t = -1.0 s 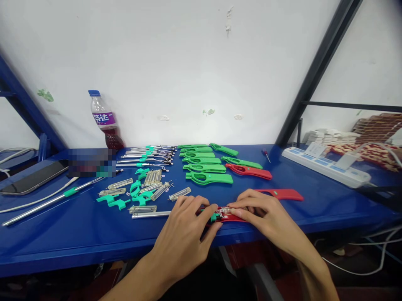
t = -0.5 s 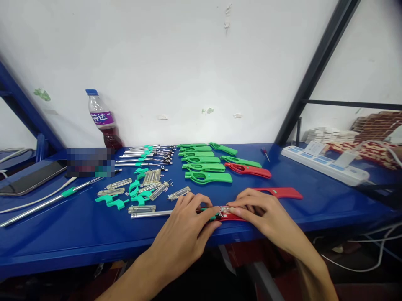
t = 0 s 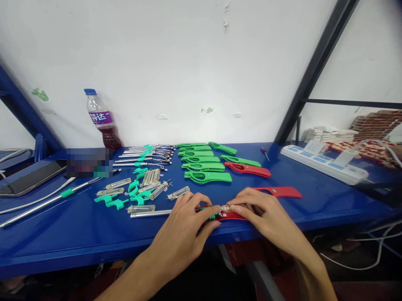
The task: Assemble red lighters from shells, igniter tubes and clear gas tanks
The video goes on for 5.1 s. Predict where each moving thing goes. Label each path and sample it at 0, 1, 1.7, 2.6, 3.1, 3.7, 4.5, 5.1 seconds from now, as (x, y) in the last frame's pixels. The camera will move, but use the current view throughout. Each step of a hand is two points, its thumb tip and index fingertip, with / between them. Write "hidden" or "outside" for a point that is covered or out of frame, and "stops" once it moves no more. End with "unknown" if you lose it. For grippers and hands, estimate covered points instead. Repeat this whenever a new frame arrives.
left hand: (216, 219)/(225, 210) (215, 220)/(225, 210) (216, 220)/(224, 212) (216, 220)/(223, 214) (217, 220)/(223, 214) (217, 221)/(223, 215) (216, 219)/(223, 214) (203, 202)/(213, 202)
right hand: (231, 205)/(224, 205) (233, 203)/(224, 203) (233, 205)/(224, 202) (232, 205)/(223, 204) (233, 205)/(224, 206) (233, 206)/(225, 207) (235, 199)/(229, 204) (271, 195)/(267, 185)

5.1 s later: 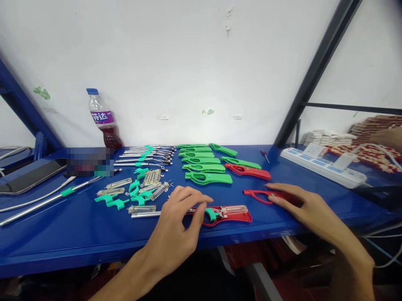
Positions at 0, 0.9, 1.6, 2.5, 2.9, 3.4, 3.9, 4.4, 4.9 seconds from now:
red lighter body with metal igniter tube: (225, 215) (225, 215) (220, 217) (221, 216) (220, 217) (221, 219) (221, 219) (229, 217) (233, 218)
red lighter cover shell: (274, 197) (275, 198) (221, 210) (221, 213) (220, 213) (221, 216) (221, 216) (229, 214) (233, 216)
left hand: (204, 203)/(214, 203) (195, 212)/(212, 204) (187, 205)/(195, 196) (191, 209)/(197, 212) (190, 209)/(195, 214) (190, 210)/(194, 218) (185, 218)/(191, 213) (195, 209)/(194, 211) (191, 208)/(207, 209)
right hand: (271, 197)/(267, 187) (278, 201)/(275, 194) (230, 213)/(226, 207) (226, 216)/(221, 210) (225, 218)/(219, 212) (223, 222)/(220, 215) (224, 224)/(222, 218) (223, 224)/(216, 206) (225, 228)/(215, 202)

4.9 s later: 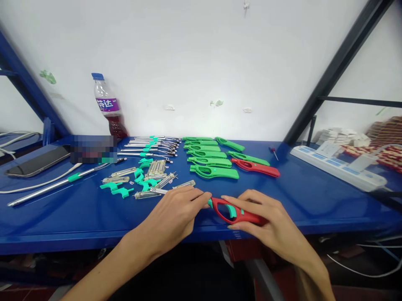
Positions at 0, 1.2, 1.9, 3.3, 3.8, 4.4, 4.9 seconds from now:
red lighter body with metal igniter tube: (239, 214) (230, 202) (221, 196) hidden (213, 209) stops
red lighter cover shell: (240, 212) (230, 200) (222, 194) hidden (215, 205) stops
left hand: (195, 201)/(211, 203) (196, 200)/(202, 193) (185, 189)/(199, 183) unknown

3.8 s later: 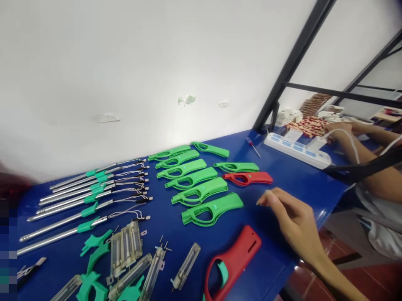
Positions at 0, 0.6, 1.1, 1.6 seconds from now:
small screwdriver with clear and red handle: (252, 146) (252, 146) (246, 147) (242, 150)
right hand: (266, 192)/(261, 206) (244, 135)/(246, 136) (245, 145)/(247, 140) (239, 149)/(243, 148)

